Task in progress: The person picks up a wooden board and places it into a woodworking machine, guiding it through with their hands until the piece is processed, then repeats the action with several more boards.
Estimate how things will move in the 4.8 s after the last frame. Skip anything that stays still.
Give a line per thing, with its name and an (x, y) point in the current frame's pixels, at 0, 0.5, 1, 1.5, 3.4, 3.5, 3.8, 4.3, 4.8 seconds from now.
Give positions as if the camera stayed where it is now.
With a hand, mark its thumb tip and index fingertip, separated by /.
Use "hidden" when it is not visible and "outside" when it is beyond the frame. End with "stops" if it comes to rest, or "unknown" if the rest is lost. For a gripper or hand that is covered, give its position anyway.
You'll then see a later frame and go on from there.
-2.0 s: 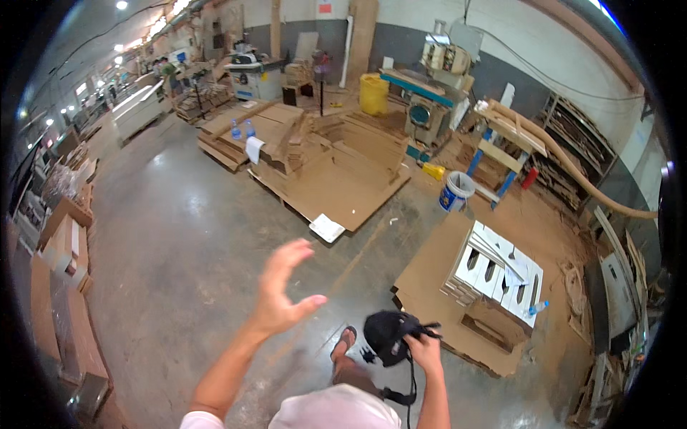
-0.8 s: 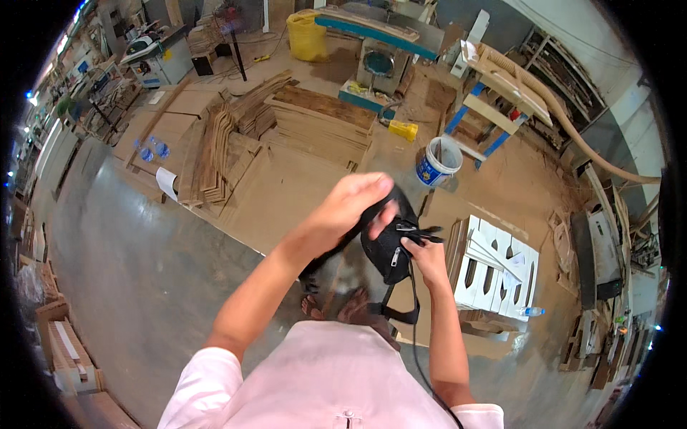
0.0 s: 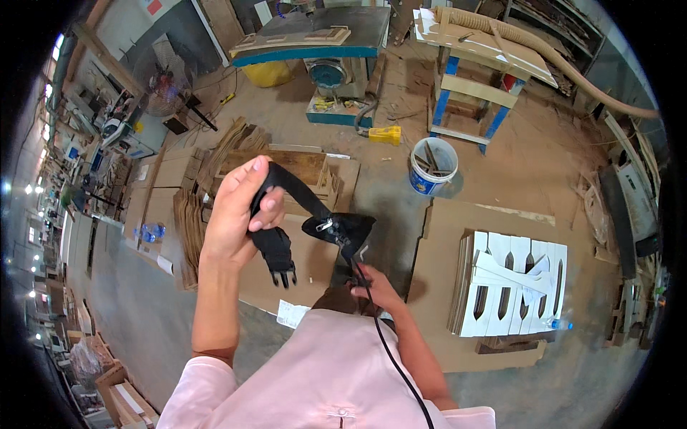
black mesh waist bag with buckle strap: (341, 231) (343, 172) (342, 130) (355, 89) (312, 47) (313, 48) (313, 48) (323, 47) (318, 44)
left hand: (258, 153)/(274, 171) (292, 86)/(307, 94) (299, 69)/(306, 84) (288, 86)/(290, 93) (285, 81)/(268, 60) (284, 80)/(270, 60) (277, 73)/(273, 69) (291, 37)/(286, 39) (308, 32)/(296, 25)
right hand: (357, 290)/(358, 265) (366, 191)/(368, 199) (369, 164)/(367, 168) (402, 79)/(396, 81) outside outside outside (323, 18)/(316, 15) (324, 36)/(308, 24)

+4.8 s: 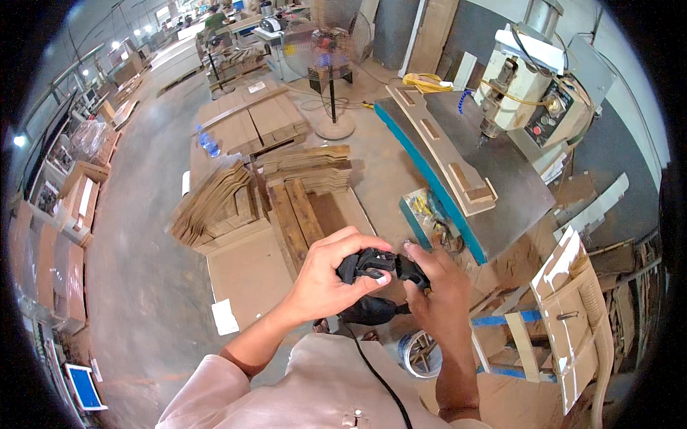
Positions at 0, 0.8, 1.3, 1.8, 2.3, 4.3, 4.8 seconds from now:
black mesh waist bag with buckle strap: (368, 310) (382, 313) (376, 310) (383, 296) (425, 308) (328, 371) hidden
left hand: (382, 280)/(385, 249) (374, 284)/(389, 258) (379, 269)/(412, 218) (435, 205)/(446, 186) (484, 293)/(481, 267) unknown
right hand: (408, 283)/(413, 247) (407, 289)/(409, 247) (394, 287)/(412, 238) (476, 320)/(458, 257) (516, 290)/(517, 244) (416, 368)/(418, 357) (358, 394)/(356, 376)

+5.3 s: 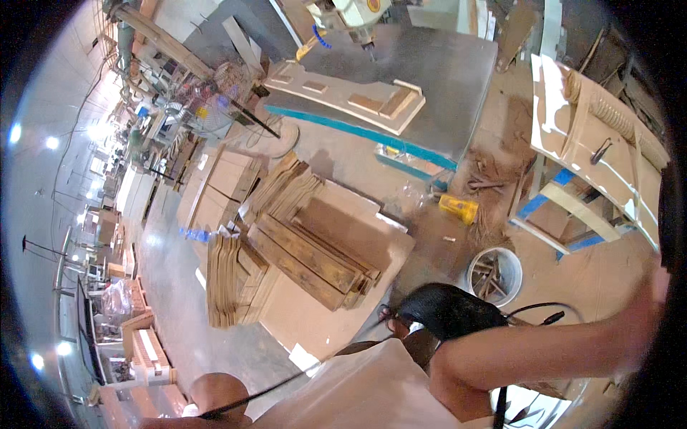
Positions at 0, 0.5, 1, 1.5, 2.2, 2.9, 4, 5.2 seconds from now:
light wooden template jig with stop blocks: (341, 97) (341, 97) (341, 97) (341, 97) (341, 97) (343, 104) (347, 111) (347, 111)

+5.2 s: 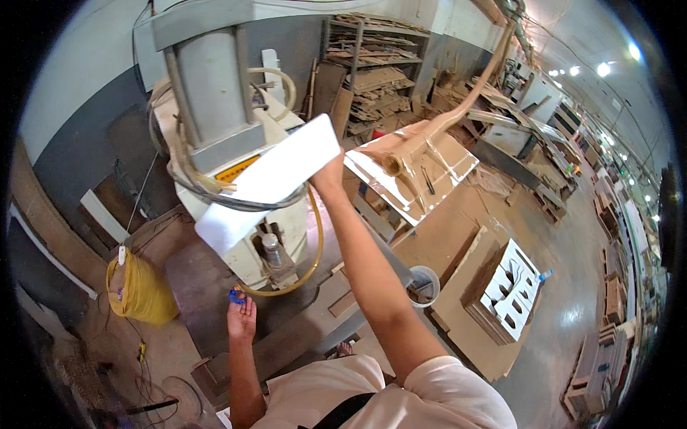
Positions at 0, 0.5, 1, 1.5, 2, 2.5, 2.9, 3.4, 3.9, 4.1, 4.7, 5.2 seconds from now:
left hand: (233, 298)/(239, 295) (237, 298)/(243, 296) (237, 296)/(242, 295) (233, 296)/(244, 294) (235, 296)/(247, 295) (238, 297)/(248, 296) (237, 296)/(247, 295) (236, 295)/(247, 295) (237, 296)/(253, 297) (235, 297)/(248, 298) (228, 307)/(237, 303) (242, 347)/(249, 343)
right hand: (306, 145)/(312, 148) (312, 140)/(316, 135) (311, 138)/(314, 138) (313, 137)/(315, 137) (305, 149)/(310, 141) (314, 143)/(314, 141) (312, 143)/(314, 137) (318, 147)/(318, 142) (317, 150)/(317, 148) (308, 152)/(310, 144) (310, 169)/(309, 166) (286, 181)/(295, 169)

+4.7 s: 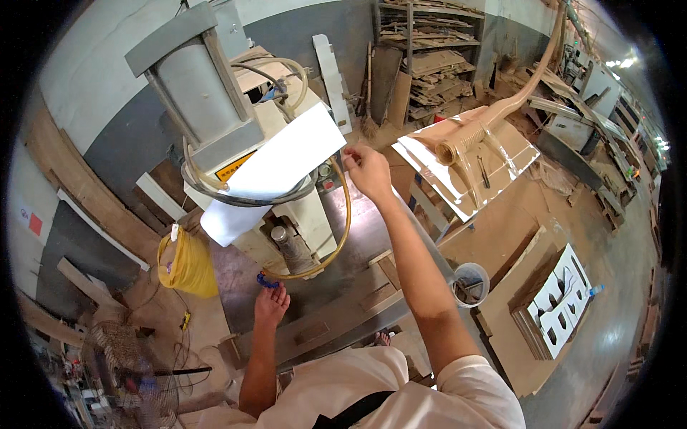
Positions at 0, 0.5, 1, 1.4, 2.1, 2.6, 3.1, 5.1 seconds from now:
light wooden template jig with stop blocks: (320, 320) (321, 323) (319, 325) (333, 320) (327, 304) (325, 307) (316, 327) (388, 275)
dark brown wooden board: hidden hidden hidden (418, 414) (402, 426) (415, 427) (413, 363) (302, 331)
left hand: (265, 287)/(274, 285) (271, 327)/(280, 324) (300, 334)/(291, 324) (311, 350)/(301, 326) (289, 338)/(278, 313) (295, 343)/(284, 320) (313, 351)/(304, 330) (264, 371)/(234, 347)
right hand: (346, 158)/(347, 154) (326, 169)/(334, 157) (368, 201)/(377, 188) (396, 417)/(405, 417) (386, 422)/outside outside (414, 405)/(436, 383) (365, 323)/(384, 292)

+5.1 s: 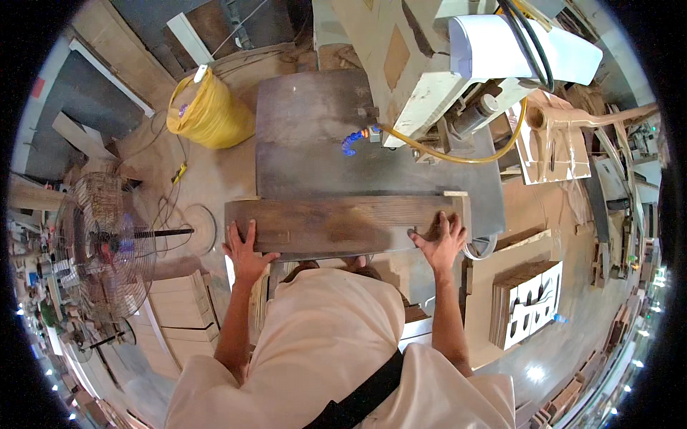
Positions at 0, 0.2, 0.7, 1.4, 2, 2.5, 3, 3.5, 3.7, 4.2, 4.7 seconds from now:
light wooden template jig with stop blocks: (456, 199) (329, 224) (320, 206) (327, 198) (331, 199) (327, 200) (322, 196) (323, 194) (325, 193) (326, 193) (330, 194)
dark brown wooden board: (343, 222) (321, 204) (308, 185) (313, 180) (320, 179) (320, 181) (318, 177) (319, 174) (322, 173) stops
left hand: (278, 256)/(251, 221) (255, 245)/(230, 213) (255, 236)/(230, 206) (266, 228)/(240, 196) (264, 229)/(238, 196) (263, 229)/(238, 196) (262, 228)/(237, 196) (266, 223)/(237, 192) (267, 222)/(239, 191) (267, 220)/(242, 186) unknown
right hand: (412, 236)/(443, 213) (389, 210)/(417, 188) (385, 188)/(412, 161) (398, 184)/(423, 161) (393, 184)/(419, 163) (391, 186)/(416, 163) (390, 188)/(412, 164) (392, 187)/(413, 163) (394, 183)/(412, 161) (399, 183)/(412, 164) (409, 181)/(420, 164)

